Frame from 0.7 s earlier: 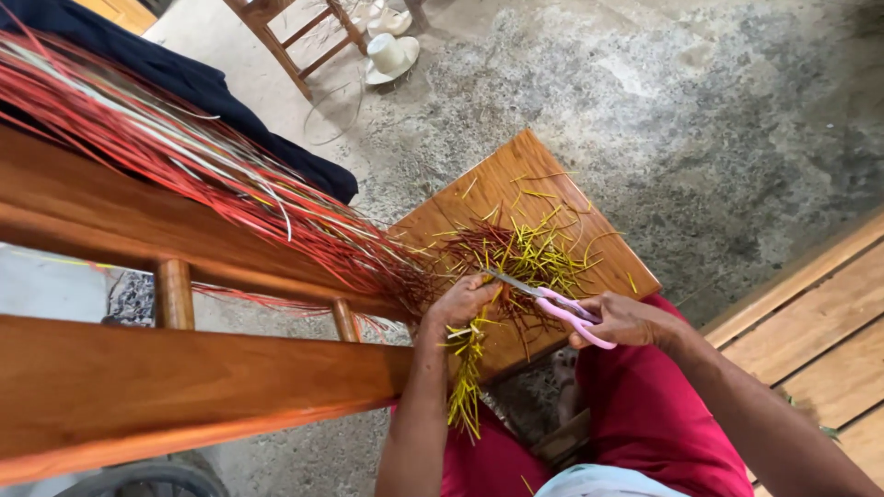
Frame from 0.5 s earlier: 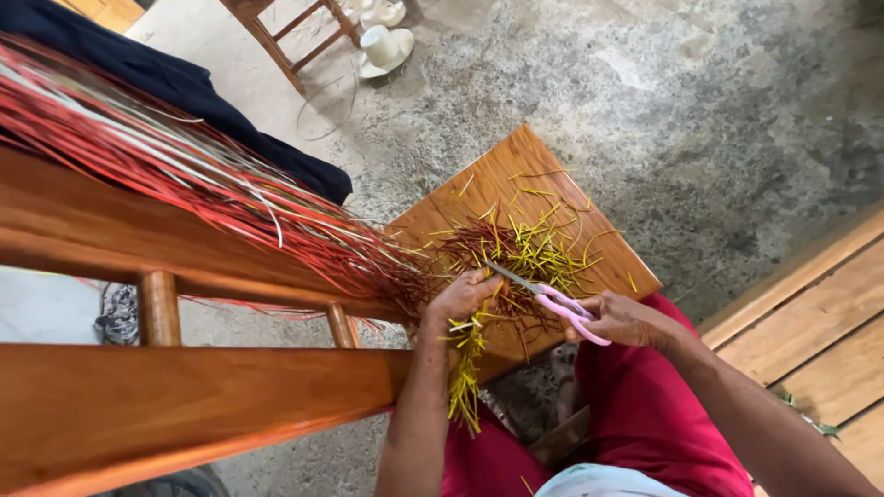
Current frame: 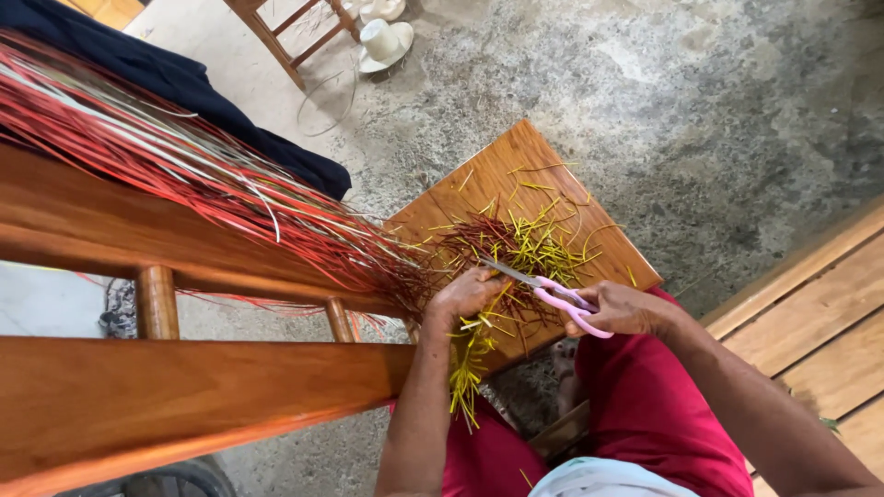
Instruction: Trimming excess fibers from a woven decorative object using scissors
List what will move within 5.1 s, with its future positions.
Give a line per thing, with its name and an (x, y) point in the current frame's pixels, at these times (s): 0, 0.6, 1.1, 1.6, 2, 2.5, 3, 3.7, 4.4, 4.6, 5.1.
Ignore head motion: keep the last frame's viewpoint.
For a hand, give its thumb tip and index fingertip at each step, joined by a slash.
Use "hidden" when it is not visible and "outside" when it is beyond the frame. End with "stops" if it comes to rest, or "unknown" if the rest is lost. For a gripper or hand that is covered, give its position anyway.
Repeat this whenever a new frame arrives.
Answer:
pink-handled scissors: (544, 289) (584, 276) (582, 240) (559, 264) (562, 254) (554, 261) (542, 270) (553, 271) (554, 278) (555, 277) (546, 271)
small yellow woven straw hat: (470, 351) (493, 306) (522, 312) (529, 335) (527, 332) (525, 338) (519, 344) (509, 335) (489, 332) stops
left hand: (501, 305)/(511, 290) (457, 245)/(460, 240) (449, 272)/(441, 266) (529, 302)/(491, 299) (465, 281)/(484, 275) (509, 307)/(489, 302) (509, 298)/(498, 292) (493, 293)/(501, 287) (489, 278)/(488, 274) (491, 278)/(491, 274) (492, 276)/(501, 268)
right hand: (561, 340)/(579, 334) (569, 322)/(560, 300) (559, 299)/(566, 291) (562, 311)/(563, 306) (565, 310)/(563, 309) (560, 312)/(557, 310) (551, 323)/(547, 319) (544, 324)/(548, 324) (582, 327)/(594, 313) (583, 323)/(597, 311) (570, 310)/(587, 306)

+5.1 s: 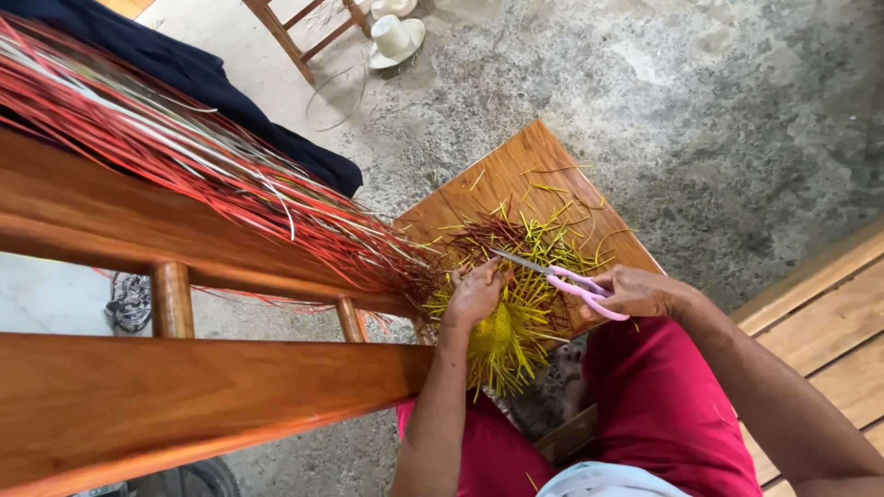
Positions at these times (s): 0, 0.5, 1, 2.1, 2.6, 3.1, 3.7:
pink-handled scissors: (557, 276) (608, 248) (637, 237) (642, 277) (626, 288) (657, 278) (649, 290)
small yellow woven straw hat: (497, 330) (518, 293) (545, 294) (568, 345) (559, 351) (552, 337) (559, 354)
left hand: (500, 279)/(509, 271) (478, 253)/(469, 247) (487, 277)/(483, 274) (557, 326)/(531, 299) (523, 298)/(514, 292) (506, 334)/(494, 330) (427, 266)/(424, 276)
right hand: (581, 317)/(597, 314) (601, 289)/(594, 285) (585, 302)/(597, 291) (601, 334)/(608, 317) (598, 346)/(606, 337) (595, 340)/(607, 306) (614, 349)/(614, 325)

